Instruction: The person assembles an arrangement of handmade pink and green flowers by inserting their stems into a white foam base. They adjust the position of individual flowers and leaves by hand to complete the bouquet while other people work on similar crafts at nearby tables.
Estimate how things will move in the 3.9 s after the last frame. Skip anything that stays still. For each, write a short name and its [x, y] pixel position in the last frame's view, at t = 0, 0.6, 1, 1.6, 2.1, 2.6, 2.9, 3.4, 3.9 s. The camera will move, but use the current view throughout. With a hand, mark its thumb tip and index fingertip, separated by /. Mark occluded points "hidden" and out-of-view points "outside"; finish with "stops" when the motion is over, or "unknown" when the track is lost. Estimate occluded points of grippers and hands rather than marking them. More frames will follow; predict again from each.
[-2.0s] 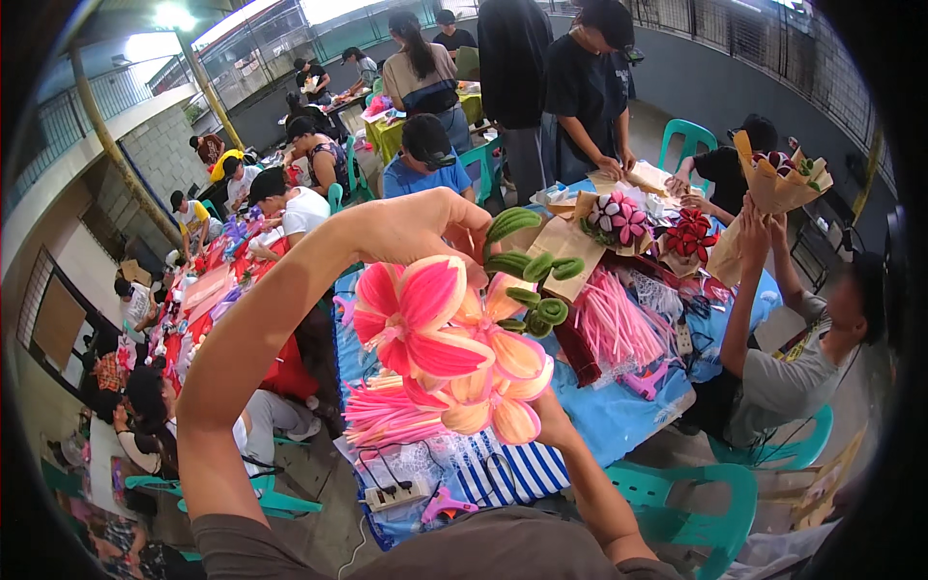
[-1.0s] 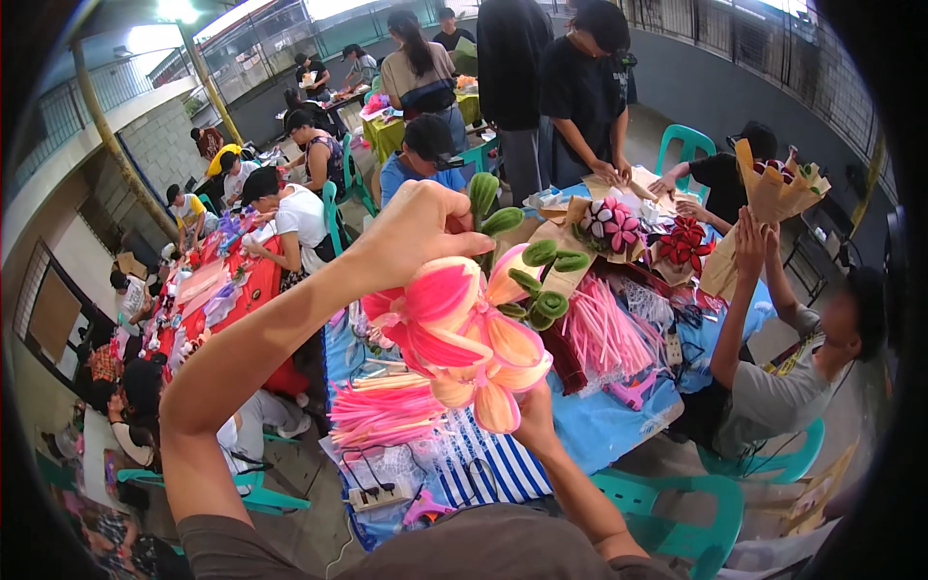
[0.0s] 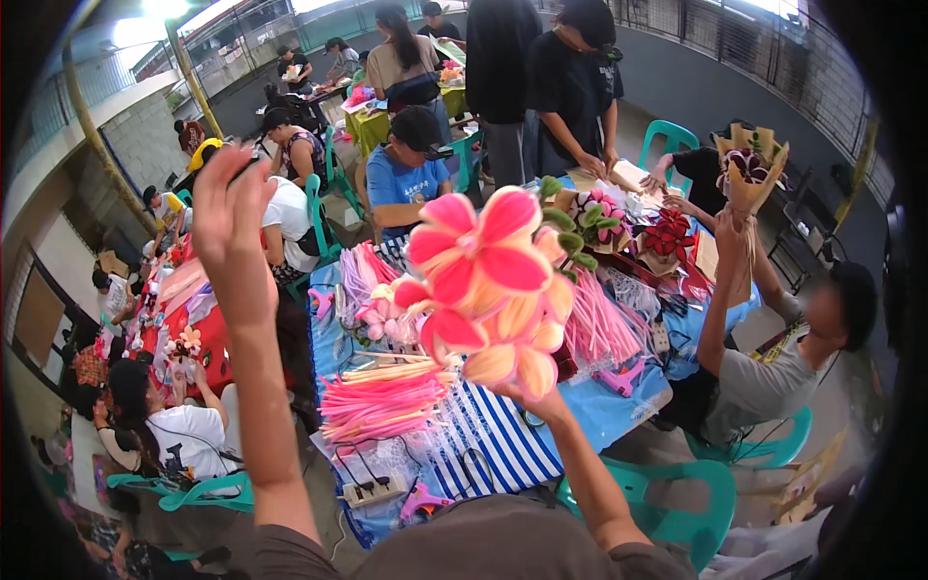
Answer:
pink flower bouquet in white foam base: [493, 290] [518, 299] [519, 313] [527, 306] [503, 304] [465, 250] [436, 219] [413, 228] [400, 254]
left hand: [251, 177]/[234, 147] [401, 343]/[391, 326] [389, 327]/[384, 309] [411, 314]/[406, 289] [509, 393]/[471, 337] [479, 324]/[459, 278] [420, 291]/[431, 274] [382, 262]/[432, 245] [375, 287]/[417, 243]
right hand: [489, 391]/[495, 353] [495, 394]/[504, 358] [493, 409]/[502, 369] [499, 409]/[507, 371] [489, 411]/[489, 375] [444, 378]/[466, 336] [418, 367]/[467, 297] [490, 265]/[486, 242] [463, 281]/[450, 267]

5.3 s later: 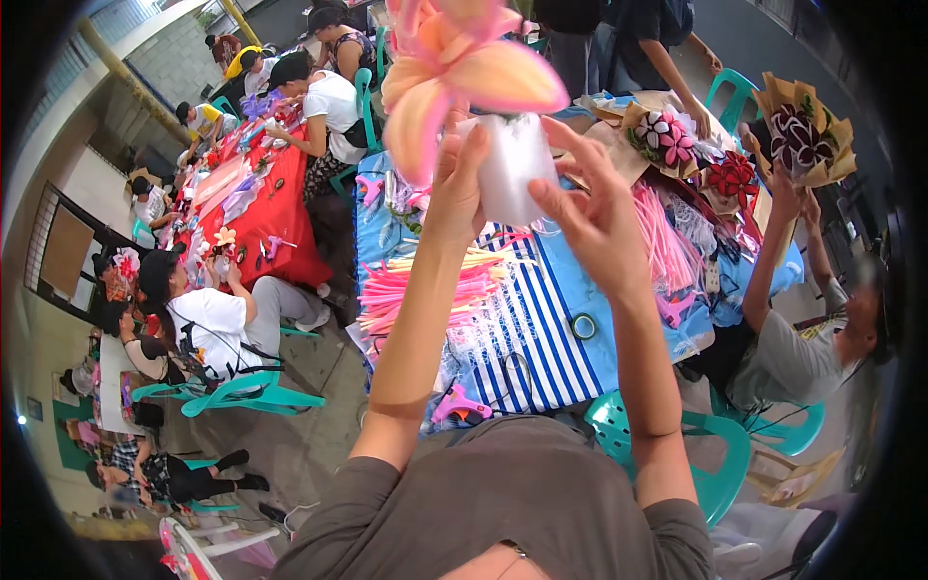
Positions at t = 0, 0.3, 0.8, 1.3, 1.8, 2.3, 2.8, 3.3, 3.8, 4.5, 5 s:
pink flower bouquet in white foam base: [486, 94] [484, 75] [499, 57] [509, 64] [496, 72] [460, 85] [448, 81] [440, 92] [436, 89] [450, 80] [581, 61]
left hand: [468, 122]/[487, 99] [497, 107]/[455, 82] [554, 121]/[458, 75] [549, 129]/[475, 82] [488, 115]/[470, 80] [489, 103]/[481, 94] [501, 104]/[480, 76] [504, 109]/[487, 79] [498, 122]/[482, 86] [498, 119]/[465, 93] [510, 212]/[515, 182]
right hand: [533, 181]/[543, 127] [536, 171]/[541, 132] [569, 151]/[535, 124] [572, 151]/[542, 114] [511, 180]/[538, 113] [490, 190]/[539, 113] [483, 190]/[533, 120] [479, 196]/[533, 125] [482, 209]/[524, 134] [475, 213]/[514, 144] [542, 203]/[542, 157]

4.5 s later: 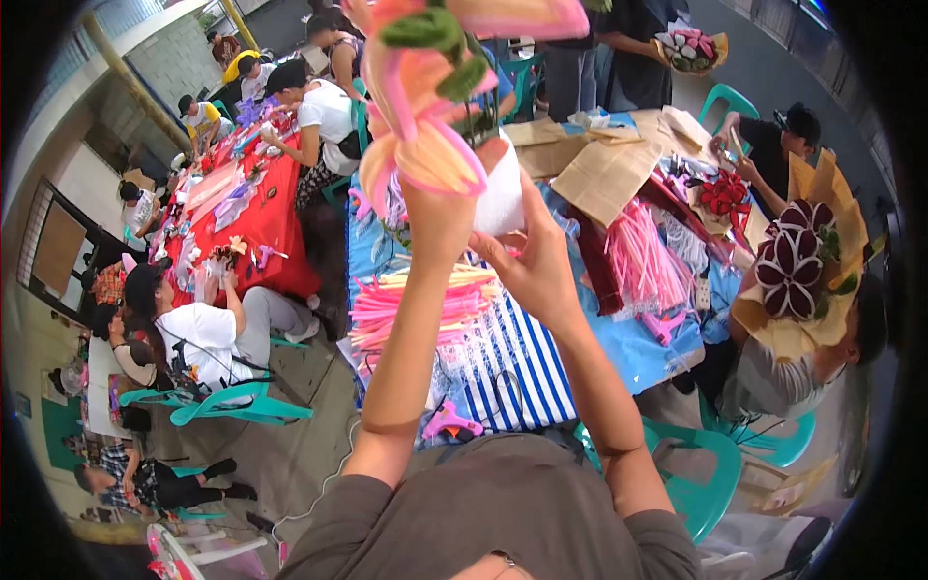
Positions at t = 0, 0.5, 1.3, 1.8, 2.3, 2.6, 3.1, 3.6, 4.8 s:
pink flower bouquet in white foam base: [450, 101] [581, 84] [629, 240] [664, 342] [688, 339] [696, 343] [681, 302] [672, 292] [567, 309]
left hand: [497, 143]/[464, 115] [505, 236]/[510, 204] [512, 374]/[497, 333] [566, 362]/[576, 345] [572, 334]/[579, 324] [584, 333]/[583, 328] [473, 345]/[473, 341] [414, 361]/[407, 366] [548, 382]/[515, 329]
right hand: [471, 237]/[511, 168] [537, 228]/[538, 181] [576, 329]/[592, 290] [613, 408]/[630, 380] [630, 402]/[645, 380] [642, 404]/[659, 381] [634, 360]/[648, 341] [631, 354]/[636, 336] [546, 386]/[545, 362]

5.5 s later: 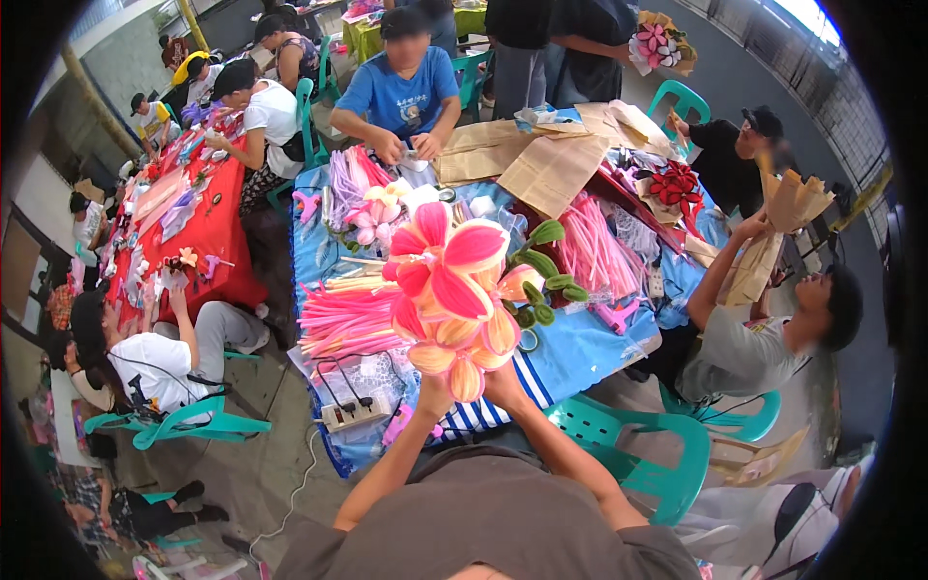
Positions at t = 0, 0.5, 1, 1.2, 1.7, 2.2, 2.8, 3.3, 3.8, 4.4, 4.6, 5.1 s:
pink flower bouquet in white foam base: [464, 297] [441, 281] [438, 292] [439, 294] [434, 292] [435, 298] [434, 295] [437, 299] [440, 303] [448, 322] [456, 323] [469, 327]
left hand: [469, 374]/[462, 351] [461, 362]/[444, 335] [457, 361]/[444, 337] [456, 359]/[443, 338] [458, 357]/[445, 335] [454, 358]/[442, 338] [458, 357]/[445, 338] [463, 361]/[452, 339] [459, 361]/[447, 339] [462, 359]/[451, 336] [469, 359]/[459, 336] [487, 364]/[476, 340]
right hand: [455, 369]/[456, 341] [473, 342]/[479, 304] [562, 226]/[541, 231] [535, 249]/[527, 251] [532, 251]/[525, 255] [525, 255]/[516, 252] [526, 255]/[514, 259] [524, 275]/[513, 271] [535, 249]/[531, 265] [533, 276]/[530, 281] [538, 281]/[535, 285] [556, 254]/[546, 270]

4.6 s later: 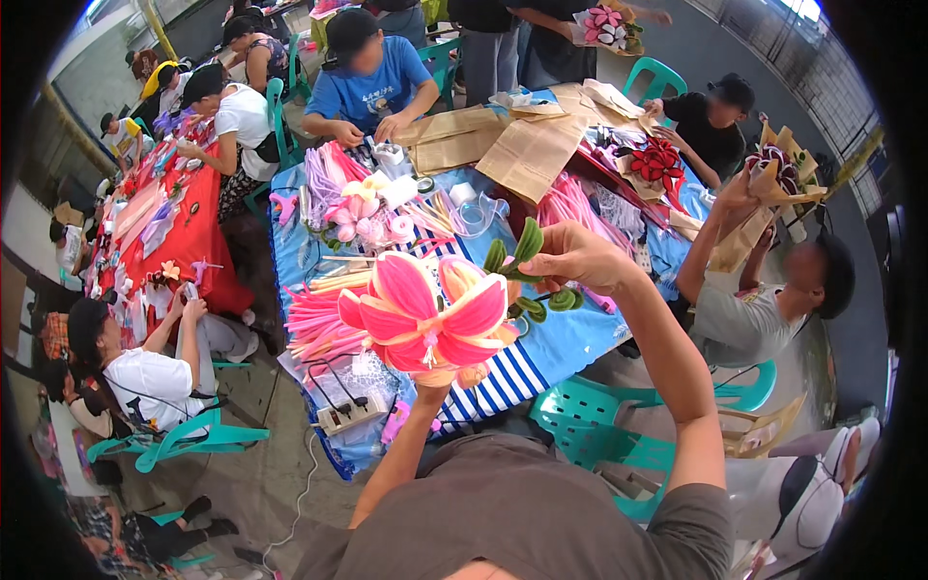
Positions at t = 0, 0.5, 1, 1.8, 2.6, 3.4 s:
pink flower bouquet in white foam base: [439, 316] [453, 318] [471, 315] [523, 359] [460, 392] [464, 403]
left hand: [457, 350]/[444, 328] [475, 353]/[462, 331] [494, 368]/[481, 346] [499, 401]/[492, 378] [478, 284]/[484, 279] [497, 330]/[495, 337]
right hand: [521, 266]/[518, 270] [537, 236]/[528, 254] [495, 380]/[481, 358] unknown

